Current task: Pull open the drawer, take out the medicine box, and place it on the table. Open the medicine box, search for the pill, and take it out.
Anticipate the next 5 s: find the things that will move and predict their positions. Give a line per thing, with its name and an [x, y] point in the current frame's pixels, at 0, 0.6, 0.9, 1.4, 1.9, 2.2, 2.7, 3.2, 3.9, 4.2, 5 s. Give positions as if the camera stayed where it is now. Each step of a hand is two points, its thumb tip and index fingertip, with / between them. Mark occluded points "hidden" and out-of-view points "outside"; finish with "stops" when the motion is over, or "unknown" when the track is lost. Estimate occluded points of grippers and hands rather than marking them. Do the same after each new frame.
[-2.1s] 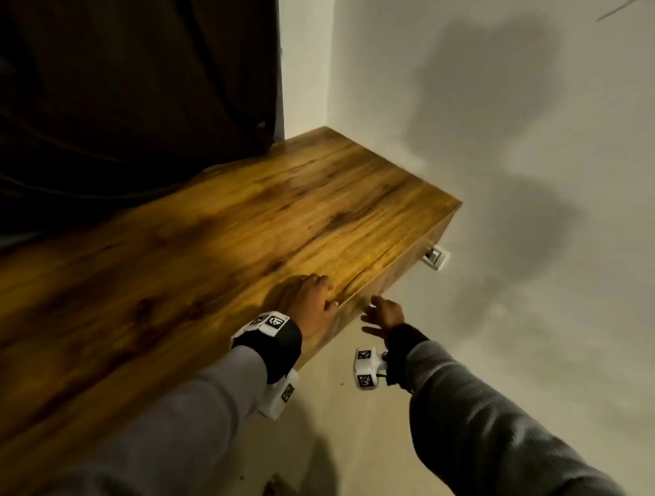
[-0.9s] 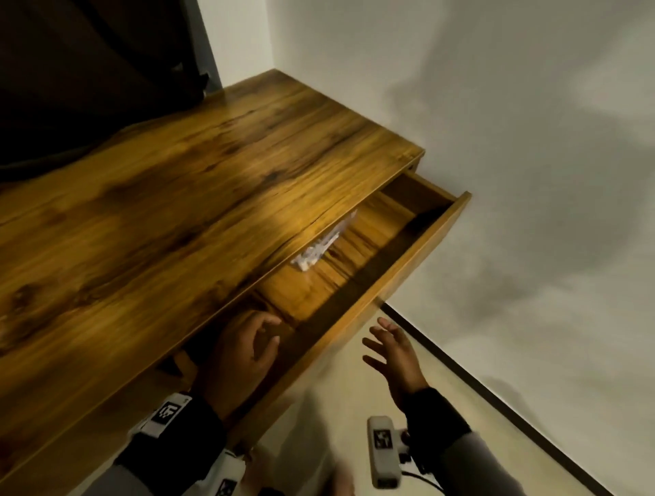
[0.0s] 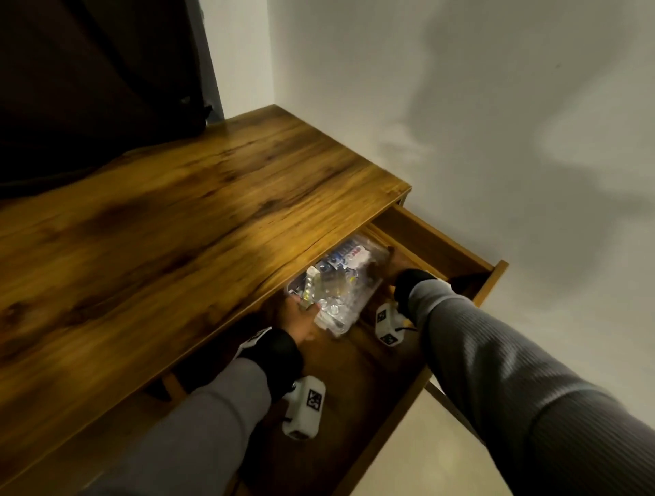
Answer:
wooden drawer: [353, 353] [353, 353] [353, 353] [353, 353] [338, 334] [334, 322] [333, 283] hidden hidden hidden hidden
clear plastic medicine box: [338, 283] [365, 317] [307, 247] [253, 212] [254, 213] [254, 213] [254, 213] [243, 196] [232, 179] [232, 177] [229, 175]
left hand: [320, 303]/[309, 302] [330, 346]/[310, 342] [263, 267]/[246, 269] [222, 226]/[206, 231] [403, 457]/[378, 433] [386, 448]/[366, 415] [282, 324]/[267, 316] [233, 240]/[231, 215] [193, 213]/[205, 186] [190, 208]/[203, 182] [191, 192]/[195, 164]
right hand: [369, 266]/[382, 252] [420, 300]/[426, 298] [369, 232]/[373, 228] [303, 203]/[318, 194] [394, 410]/[390, 395] [390, 402]/[398, 385] [313, 317]/[319, 321] [294, 221]/[293, 191] [249, 206]/[257, 194] [200, 211]/[203, 186] [187, 203]/[191, 183]

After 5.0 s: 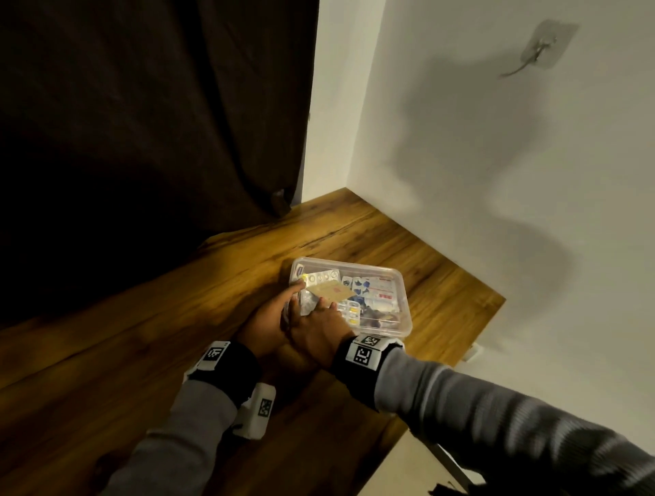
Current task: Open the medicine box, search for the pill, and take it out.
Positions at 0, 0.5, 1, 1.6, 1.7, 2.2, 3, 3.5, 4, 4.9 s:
clear plastic medicine box: [349, 300] [345, 305] [343, 312] [346, 358] stops
silver capsule blister pack: hidden [337, 318] [337, 318] [337, 318] [337, 318] [330, 375] [372, 353] [367, 362] [361, 374] [361, 374]
narrow silver pill strip: hidden hidden [314, 324] [314, 324] [314, 324] [314, 324] [314, 324] [301, 328] [351, 307] hidden
left hand: [308, 318]/[312, 283] [306, 320]/[289, 283] [286, 322]/[291, 299] [300, 354]/[296, 322] [310, 357]/[306, 328] [313, 355]/[313, 338] [309, 352]/[307, 327] [302, 351]/[291, 308] [298, 354]/[287, 307] [297, 333]/[291, 305]
right hand: [296, 324]/[296, 296] [365, 299]/[364, 282] [388, 278]/[384, 273] [377, 360]/[382, 332] [378, 361]/[381, 345] [344, 372]/[344, 356] [383, 356]/[388, 342] [310, 320]/[308, 313] [356, 307]/[353, 300] [354, 362]/[341, 356]

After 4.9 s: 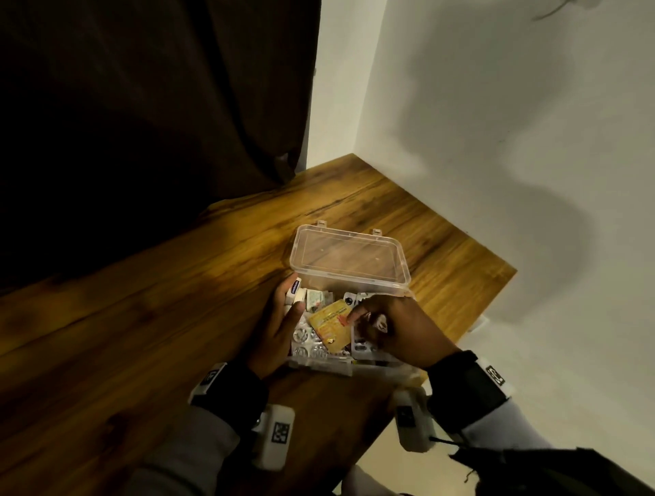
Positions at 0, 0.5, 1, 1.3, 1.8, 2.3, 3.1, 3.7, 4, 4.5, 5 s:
yellow capsule blister pack: [333, 325] [333, 325] [333, 325] [333, 325] [333, 325] [322, 352] [310, 296] [243, 297] [254, 312] [243, 307] [243, 307]
silver capsule blister pack: [366, 348] [366, 348] [366, 348] [366, 348] [366, 348] [366, 348] [366, 348] [366, 348] [366, 348] [381, 345] [389, 344]
narrow silver pill strip: hidden hidden [393, 331] [393, 331] [393, 331] hidden hidden [382, 314] [386, 310] [353, 318] [349, 343]
silver round-tablet blister pack: [307, 342] [310, 328] [322, 286] [372, 307] [332, 297] [310, 325] [310, 325] [310, 325] [310, 325] [310, 325] hidden
left hand: [302, 300]/[296, 273] [295, 300]/[293, 273] [295, 300]/[297, 273] [309, 304]/[298, 273] [310, 304]/[297, 273] [309, 318]/[311, 283] [302, 298]/[305, 306] [233, 299]/[237, 303] [242, 303]/[239, 330] [302, 292]/[283, 318] [303, 302]/[305, 304]
right hand: [361, 330]/[348, 324] [301, 335]/[300, 308] [339, 288]/[341, 281] [395, 326]/[396, 324] [344, 295]/[351, 285] [334, 343]/[338, 283] [344, 302]/[336, 304] [383, 294]/[378, 290] [386, 321]/[391, 296] [333, 331]/[339, 299] [385, 350]/[389, 312]

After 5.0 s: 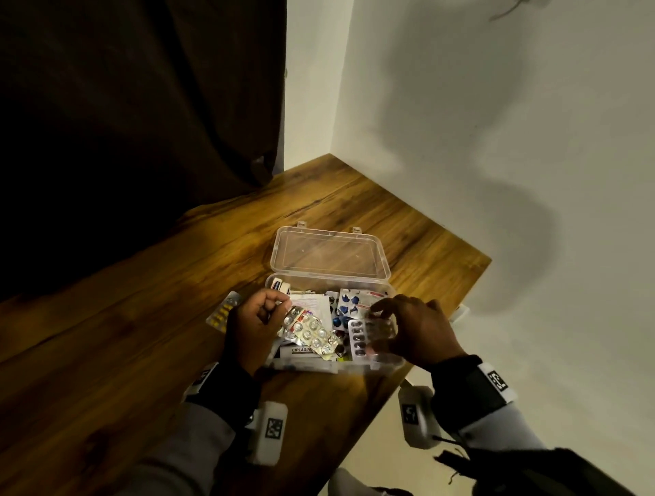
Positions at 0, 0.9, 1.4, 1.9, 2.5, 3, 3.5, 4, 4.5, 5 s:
large blue blister pack: hidden hidden hidden hidden hidden [358, 303] [358, 303] [355, 304] [351, 304] [359, 279]
small blue blister pack: [358, 304] [358, 304] [357, 305] [347, 304] [362, 292] [304, 309] [306, 310] [304, 310] [318, 302] [318, 302]
silver capsule blister pack: [368, 339] [303, 337] [303, 337] [303, 337] [303, 337] [303, 337] [303, 337] [303, 337] hidden hidden
white paper sachet: hidden hidden hidden hidden [372, 321] [370, 322] [367, 323] [359, 305] [334, 329] [334, 329]
right hand: [368, 345]/[370, 308] [373, 305]/[367, 296] [369, 322]/[370, 307] [338, 326]/[347, 328] [392, 292]/[387, 302] [366, 295]/[361, 291] [359, 331]/[364, 329] [391, 288]/[385, 297] [363, 310]/[363, 295] [379, 290]/[374, 283]

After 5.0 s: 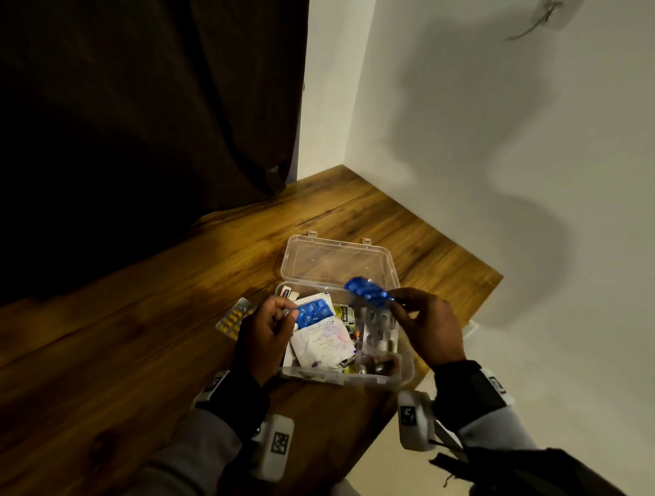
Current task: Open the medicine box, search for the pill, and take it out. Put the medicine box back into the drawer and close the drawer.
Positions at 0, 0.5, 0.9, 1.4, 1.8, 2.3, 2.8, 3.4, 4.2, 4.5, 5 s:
wooden drawer: hidden hidden hidden hidden hidden hidden hidden [393, 426] [420, 413] [429, 441] outside
clear plastic medicine box: [342, 336] [342, 336] [342, 336] [342, 336] [359, 335] [382, 342] [382, 333] [384, 319] [372, 310] [372, 310] [374, 318]
large blue blister pack: [368, 291] [371, 273] [272, 293] [255, 306] [244, 304] stops
left hand: [294, 310]/[294, 311] [304, 311]/[302, 316] [258, 337]/[252, 328] [266, 323]/[264, 313] [296, 306]/[291, 280] [321, 326]/[309, 310] [353, 370]/[316, 319] [342, 355]/[326, 304] [368, 451]/[338, 390] [362, 435]/[334, 390] [314, 324]/[314, 339]
right hand: [388, 303]/[383, 296] [385, 285]/[381, 282] [279, 303]/[290, 297] [363, 268]/[364, 258] [394, 273]/[395, 266] [428, 301]/[413, 302] [410, 377]/[394, 319] [408, 341]/[398, 292] [412, 398]/[381, 411] [451, 434]/[448, 431] [427, 306]/[427, 303]

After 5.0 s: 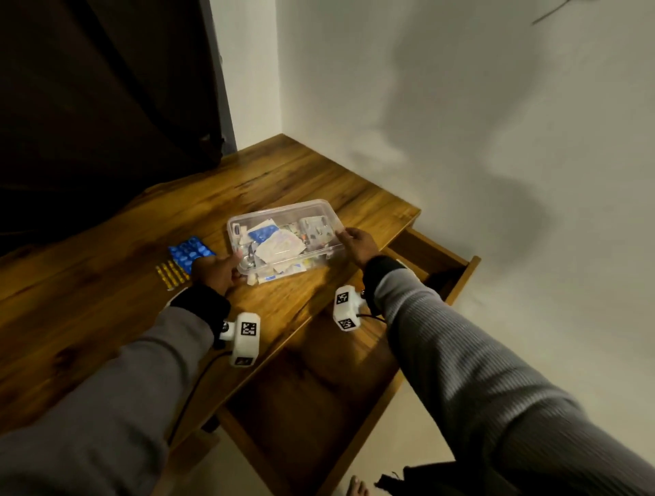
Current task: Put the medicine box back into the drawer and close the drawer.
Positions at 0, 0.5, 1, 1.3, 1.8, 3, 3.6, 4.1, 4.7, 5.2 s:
wooden drawer: [343, 358] [343, 358] [343, 358] [381, 357] [369, 340] hidden hidden hidden hidden hidden
clear plastic medicine box: [287, 240] [371, 315] [375, 331] [396, 316] [396, 316] hidden hidden hidden hidden hidden
yellow capsule blister pack: [171, 273] [171, 273] [171, 273] [171, 273] [171, 273] [186, 273] [251, 216] [257, 211] stops
large blue blister pack: [191, 254] [191, 254] [191, 254] [191, 254] [191, 254] [197, 253] [270, 202] [273, 197] [264, 190] [264, 190]
left hand: [241, 254]/[239, 264] [353, 369]/[346, 368] [337, 389]/[338, 385] [412, 421]/[385, 409] [387, 416]/[367, 369] [182, 279]/[177, 266] [249, 225]/[235, 204] [255, 221]/[243, 198] [238, 226]/[220, 210] [65, 352]/[63, 335]
right hand: [335, 229]/[343, 231] [421, 296]/[418, 295] [399, 307]/[398, 305] [429, 373]/[422, 357] [400, 352]/[408, 340] [209, 271]/[200, 246] [271, 207]/[274, 198] [273, 204]/[269, 182] [252, 188]/[241, 176] [63, 339]/[34, 331]

